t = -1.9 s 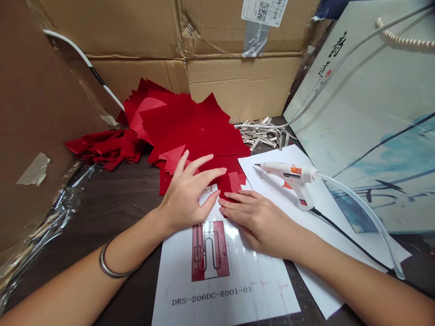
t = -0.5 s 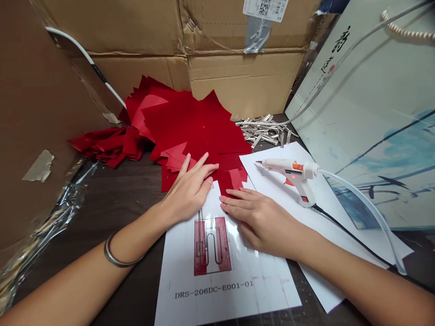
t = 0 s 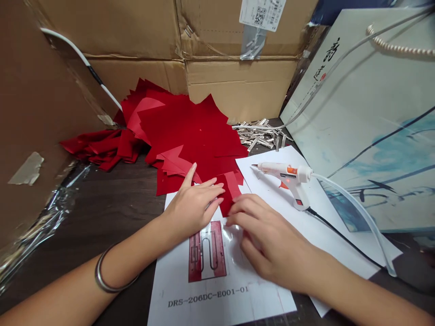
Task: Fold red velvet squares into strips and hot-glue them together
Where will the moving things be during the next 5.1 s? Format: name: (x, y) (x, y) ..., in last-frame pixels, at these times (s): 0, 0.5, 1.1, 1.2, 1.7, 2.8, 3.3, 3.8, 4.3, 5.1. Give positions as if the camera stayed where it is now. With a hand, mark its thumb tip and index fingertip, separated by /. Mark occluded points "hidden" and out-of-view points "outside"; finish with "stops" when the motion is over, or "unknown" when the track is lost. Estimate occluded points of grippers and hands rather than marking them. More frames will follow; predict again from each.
white hot glue gun: (289, 177) (289, 177) (271, 161) (267, 162) (265, 166) (261, 167) (262, 168) (261, 169) (263, 170) (280, 178)
left hand: (220, 198)/(226, 193) (226, 206)/(227, 193) stops
right hand: (245, 230)/(229, 226) (291, 202)/(307, 175) (264, 170)/(261, 179) (261, 170)/(260, 176) (260, 173)/(250, 169) (257, 176)/(243, 171) (259, 176)/(260, 182) (259, 177)/(251, 176) (259, 178)/(259, 181) (275, 188)/(282, 196)

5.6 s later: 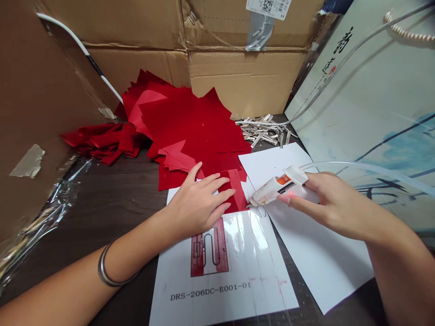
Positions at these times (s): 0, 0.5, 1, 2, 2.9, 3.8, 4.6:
white hot glue gun: (280, 185) (280, 185) (280, 182) (270, 173) (269, 174) (271, 193) (269, 194)
right hand: (280, 194)/(296, 204) (280, 197)/(302, 206) (278, 194)/(303, 204) (268, 184)/(267, 185) (266, 184)/(264, 186) (275, 201)/(274, 202) (276, 201)/(269, 202)

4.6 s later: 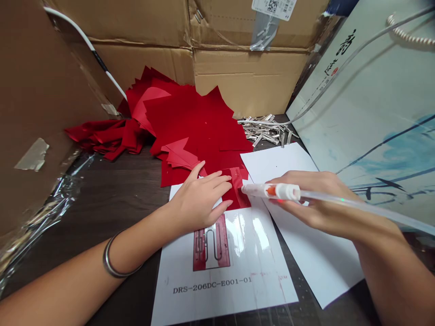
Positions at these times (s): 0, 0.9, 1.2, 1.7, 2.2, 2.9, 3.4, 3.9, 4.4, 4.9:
white hot glue gun: (271, 191) (295, 159) (293, 163) stops
left hand: (230, 201)/(230, 189) (231, 203)/(231, 190) (230, 202)/(231, 190) (231, 203)/(232, 189) (229, 203)/(231, 190) (231, 203)/(231, 187) (231, 204)/(225, 188) (222, 197)/(224, 187) (220, 197)/(220, 190) (219, 195)/(225, 181)
right hand: (278, 198)/(270, 199) (287, 167)/(286, 170) (287, 183)/(292, 169) (268, 181)/(251, 193) (249, 172)/(245, 187) (243, 193)/(231, 181) (241, 195)/(228, 186) (238, 195)/(227, 185) (234, 196)/(224, 184) (234, 197)/(223, 186)

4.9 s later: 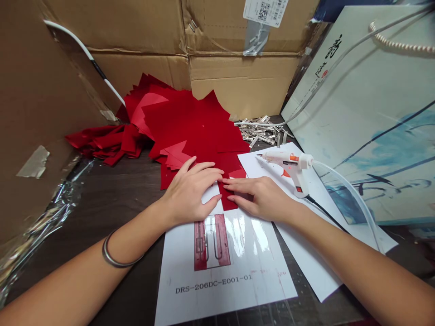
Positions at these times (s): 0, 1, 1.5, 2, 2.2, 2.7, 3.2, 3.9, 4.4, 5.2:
red velvet strip: (228, 191) (226, 191) (228, 193) (222, 193) (223, 193) (221, 190) (223, 198) (223, 194) (218, 199) (238, 181)
left hand: (218, 196)/(224, 182) (219, 196)/(227, 181) (218, 190)/(222, 176) (227, 177)/(209, 193) (229, 179)/(218, 192) (223, 175)/(226, 173) (224, 176)/(225, 178) (224, 177)/(218, 192) (228, 178)/(225, 178) (232, 185)/(233, 184)
right hand: (233, 197)/(222, 187) (243, 213)/(225, 201) (231, 195)/(239, 201) (219, 213)/(239, 213) (222, 213)/(250, 216) (222, 212)/(253, 213) (222, 207)/(243, 220) (222, 213)/(234, 219) (261, 204)/(258, 195) (256, 174)/(255, 182)

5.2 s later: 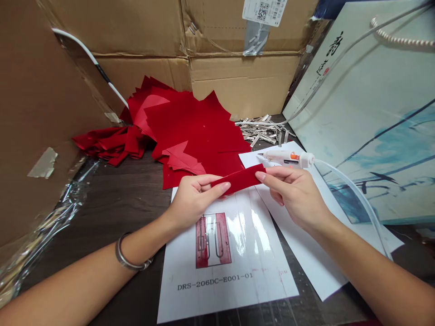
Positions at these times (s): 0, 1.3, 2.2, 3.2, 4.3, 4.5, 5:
white hot glue gun: (291, 160) (291, 163) (291, 170) (287, 173) (281, 178) stops
red velvet strip: (238, 180) (212, 177) (207, 172) (209, 170) (205, 167) stops
left hand: (232, 184)/(233, 183) (216, 174)/(227, 172) (214, 172)/(217, 187) (226, 176)/(230, 193) (229, 178)/(224, 187) (229, 177)/(224, 193) (227, 177)/(225, 194)
right hand: (257, 173)/(255, 181) (292, 177)/(297, 162) (285, 177)/(279, 196) (277, 184)/(287, 204) (270, 189)/(269, 197) (271, 189)/(274, 201) (272, 188)/(282, 206)

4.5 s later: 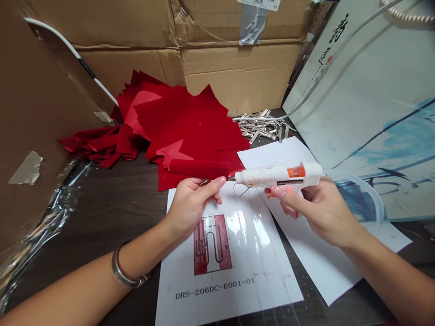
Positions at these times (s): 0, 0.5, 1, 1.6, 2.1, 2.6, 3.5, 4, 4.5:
white hot glue gun: (284, 178) (286, 176) (285, 178) (307, 158) (284, 151) (296, 137) (366, 180) (290, 187) (277, 184)
red velvet strip: (200, 168) (199, 169) (198, 170) (202, 171) (223, 186) (238, 175) (229, 189) (230, 191) (226, 189)
left hand: (226, 178)/(221, 196) (225, 179)/(222, 197) (224, 181)/(223, 196) (223, 183)/(225, 198) (243, 202)/(248, 217) (239, 199)/(229, 185) (229, 197)/(241, 181) (233, 201)/(239, 183) (233, 196)/(233, 184)
right hand: (272, 191)/(276, 203) (273, 190)/(284, 208) (274, 190)/(273, 199) (300, 171)/(288, 182) (251, 187)/(251, 173) (263, 174)/(266, 163) (336, 198)/(329, 195) (288, 201)/(299, 207) (276, 194)/(274, 198)

